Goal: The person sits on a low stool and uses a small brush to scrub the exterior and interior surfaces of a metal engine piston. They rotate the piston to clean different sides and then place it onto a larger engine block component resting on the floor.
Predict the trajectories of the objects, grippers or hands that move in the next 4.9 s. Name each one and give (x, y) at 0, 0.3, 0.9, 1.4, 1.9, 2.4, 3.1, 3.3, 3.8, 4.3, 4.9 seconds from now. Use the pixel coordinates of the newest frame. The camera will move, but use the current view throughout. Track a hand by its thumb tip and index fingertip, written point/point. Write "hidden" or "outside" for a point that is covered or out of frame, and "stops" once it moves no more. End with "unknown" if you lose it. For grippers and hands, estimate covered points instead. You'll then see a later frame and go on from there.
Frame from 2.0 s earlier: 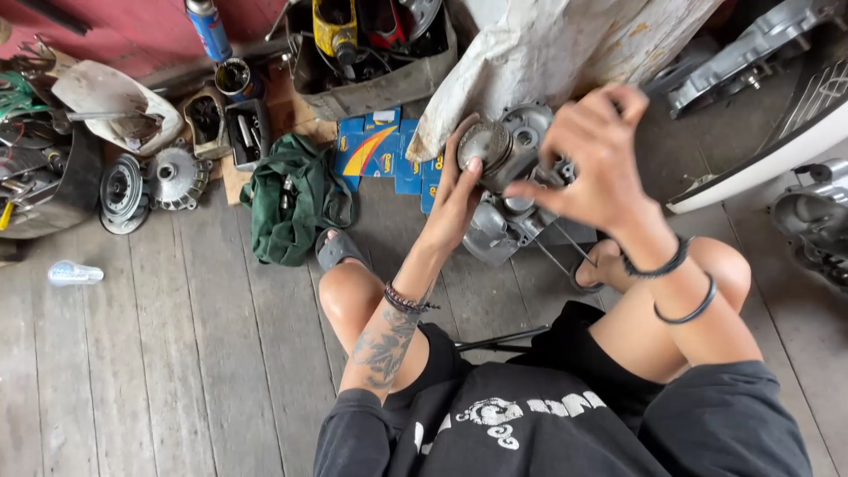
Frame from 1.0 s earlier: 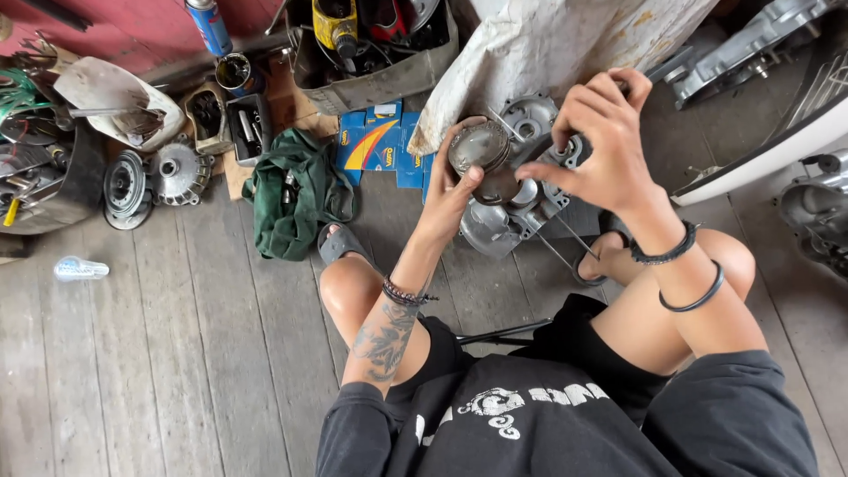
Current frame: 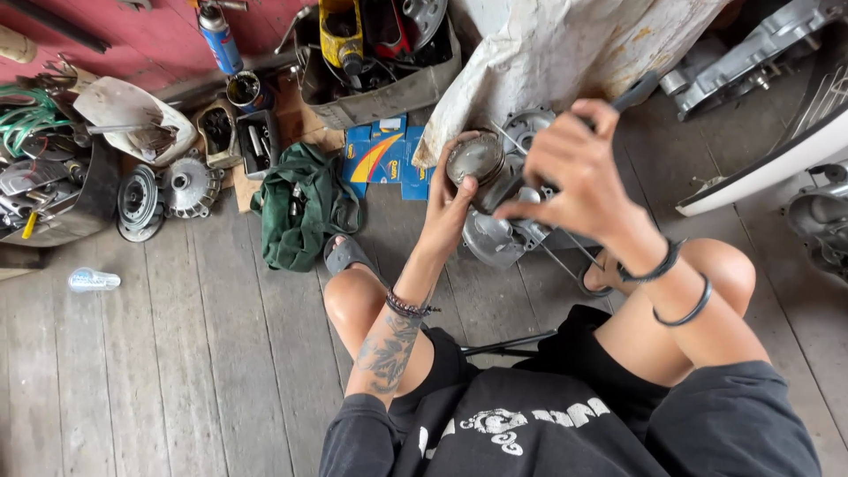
metal engine piston: (478, 166) (479, 171) (469, 169) (464, 162) (463, 160) (461, 162) (469, 159) (463, 149) (456, 148) (459, 152) (463, 156)
small dark-handled brush: (517, 178) (529, 173) (546, 162) (522, 174) (523, 168) (516, 178) (551, 145) (569, 129) (522, 168) (543, 142) (527, 157)
left hand: (473, 179)/(477, 137) (472, 181)/(477, 138) (445, 182)/(456, 135) (448, 163)/(429, 131) (438, 159)/(430, 135) (440, 162)/(441, 133) (441, 151)/(430, 125) (440, 146)/(435, 134) (440, 147)/(425, 117) (451, 156)/(434, 112) (454, 161)/(435, 117)
right hand: (495, 217)/(530, 183) (512, 211)/(545, 176) (519, 199)/(566, 172) (492, 205)/(544, 178) (491, 201)/(542, 174) (495, 214)/(531, 182) (514, 176)/(565, 148) (553, 135)/(561, 118) (496, 180)/(490, 164) (529, 170)/(527, 149) (495, 196)/(516, 149)

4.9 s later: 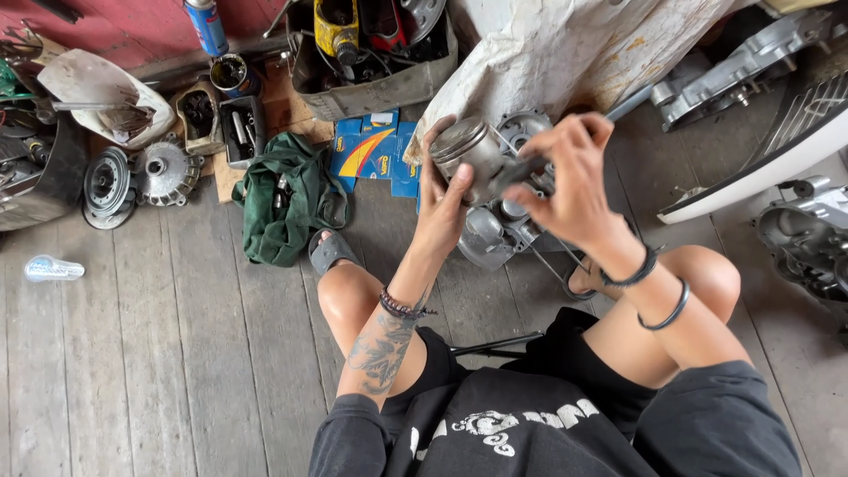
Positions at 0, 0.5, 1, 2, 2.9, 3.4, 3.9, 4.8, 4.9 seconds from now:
metal engine piston: (470, 156) (467, 154) (466, 155) (457, 151) (460, 157) (455, 152) (452, 152) (460, 154) (460, 155)
small dark-handled brush: (537, 160) (538, 159) (540, 154) (541, 149) (528, 165) (526, 161) (523, 165) (530, 161) (517, 180)
left hand: (462, 161)/(443, 115) (464, 154)/(431, 116) (468, 161)/(445, 116) (454, 161)/(435, 121) (461, 168)/(438, 125) (463, 162)/(427, 130) (459, 159)/(421, 128) (468, 166)/(436, 129) (462, 163)/(435, 127)
right hand: (503, 198)/(525, 153) (510, 199)/(533, 150) (511, 184)/(534, 140) (509, 186)/(553, 100) (500, 210)/(521, 154) (485, 199)/(524, 151) (484, 201)/(524, 158) (507, 203)/(531, 142) (481, 230)/(503, 173)

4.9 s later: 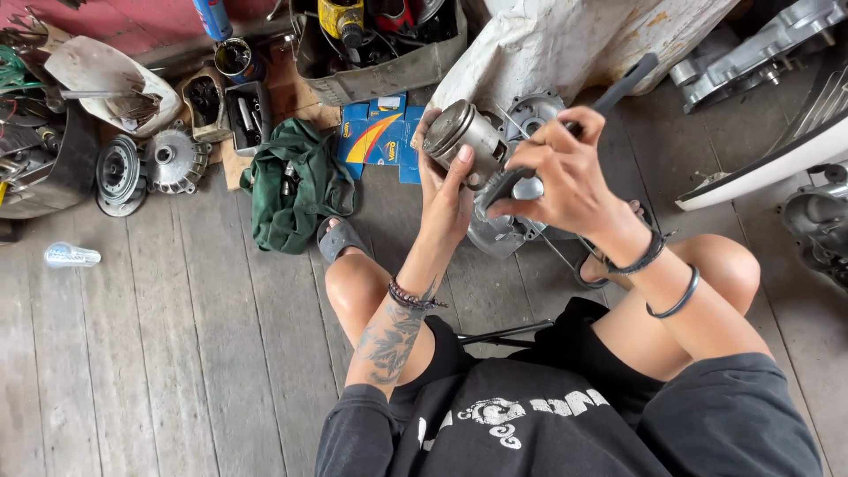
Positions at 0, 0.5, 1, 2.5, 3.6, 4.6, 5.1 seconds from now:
metal engine piston: (465, 140) (471, 143) (469, 143) (471, 141) (489, 272) outside outside
small dark-handled brush: (525, 167) (541, 142) (537, 161) (552, 144) (536, 251) outside outside
left hand: (467, 150)/(439, 111) (472, 154)/(452, 112) (467, 153)/(448, 109) (470, 156)/(450, 111) (467, 259)/(460, 240) outside/(503, 448) outside
right hand: (487, 220)/(511, 160) (514, 183)/(536, 124) (512, 210)/(536, 145) (530, 199)/(550, 135) (543, 254)/(598, 241) outside outside

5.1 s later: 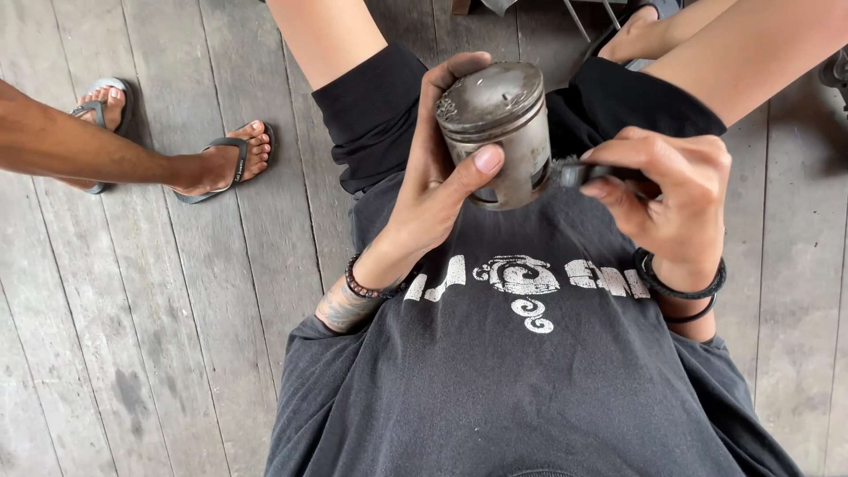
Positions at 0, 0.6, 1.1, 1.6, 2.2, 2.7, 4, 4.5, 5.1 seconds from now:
metal engine piston: (497, 134) (491, 129) outside outside outside outside outside outside outside
small dark-handled brush: (594, 172) (579, 162) (582, 29) outside outside outside outside outside outside
left hand: (492, 150)/(481, 61) (498, 148)/(479, 58) outside outside outside outside outside outside outside
right hand: (587, 183)/(591, 161) (560, 190)/(577, 154) (561, 36)/(571, 17) outside outside outside outside outside outside

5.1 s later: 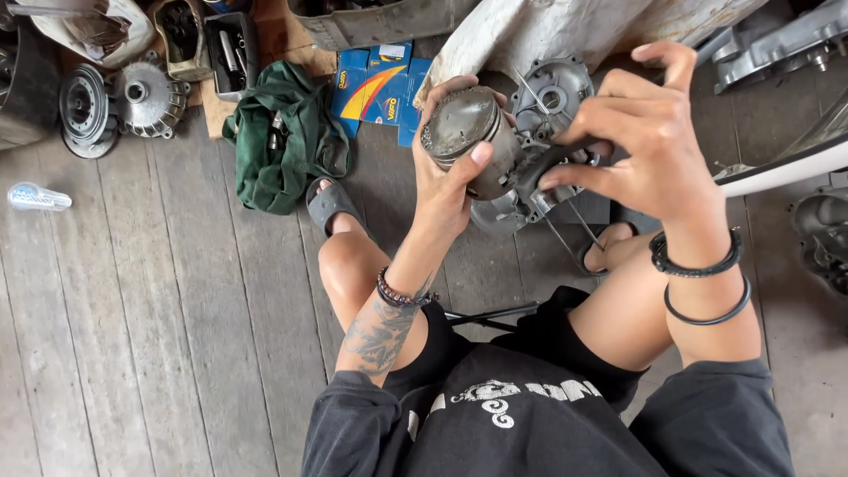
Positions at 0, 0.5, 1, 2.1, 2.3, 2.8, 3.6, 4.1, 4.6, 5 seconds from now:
small dark-handled brush: (562, 151) (562, 149) (580, 123) (553, 152) (558, 158) (562, 164) (538, 188) (528, 193) (538, 173) (559, 179)
left hand: (488, 148)/(476, 85) (492, 146)/(477, 83) (472, 137)/(465, 79) (462, 137)/(447, 83) (455, 138)/(441, 82) (454, 146)/(441, 82) (489, 125)/(468, 85) (491, 138)/(450, 89) (493, 141)/(453, 90) (468, 147)/(485, 88)
right hand: (537, 183)/(569, 147) (534, 183)/(570, 144) (543, 154)/(592, 117) (541, 163)/(563, 160) (546, 168)/(565, 168) (548, 169)/(570, 167) (517, 209)/(519, 191) (529, 196)/(529, 190) (541, 176)/(545, 173) (532, 213)/(534, 195)

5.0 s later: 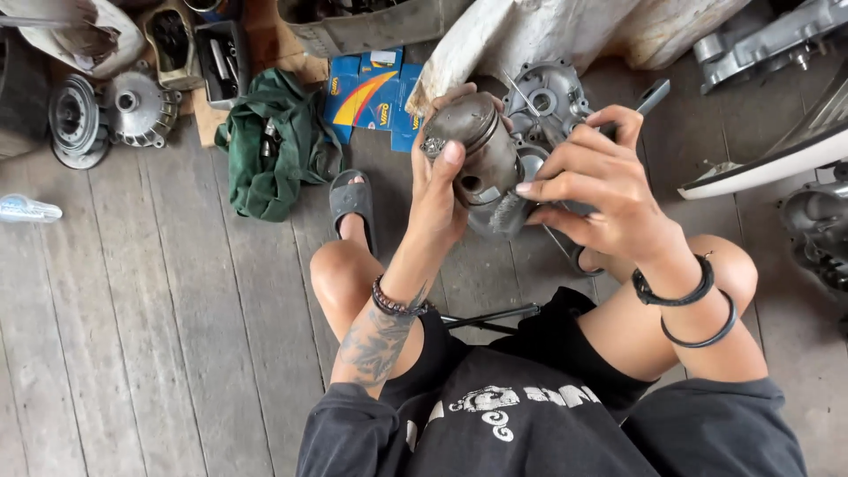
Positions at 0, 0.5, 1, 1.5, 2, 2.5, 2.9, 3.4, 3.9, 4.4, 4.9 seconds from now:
metal engine piston: (472, 146) (475, 136) (474, 129) (484, 131) (466, 144) (473, 142) (483, 151) (484, 156) (484, 152) (489, 156) (488, 168)
small dark-handled brush: (550, 179) (584, 137) (581, 136) (546, 162) (542, 163) (547, 171) (565, 151) (561, 163) (560, 155) stops
left hand: (458, 148)/(474, 90) (488, 142)/(463, 89) (500, 141)/(454, 82) (494, 137)/(462, 82) (492, 149)/(458, 90) (499, 152)/(468, 91) (511, 160)/(483, 93) (511, 164)/(489, 97) (508, 161)/(492, 96) (511, 165)/(496, 101) (511, 177)/(497, 101)
right hand: (524, 213)/(526, 195) (503, 209)/(505, 192) (500, 198)/(515, 179) (529, 166)/(538, 162) (521, 165)/(533, 166) (517, 178)/(529, 179) (535, 148)/(549, 158) (535, 157)/(547, 169) (534, 156)/(548, 169) (545, 149)/(555, 164) (542, 150)/(556, 166)

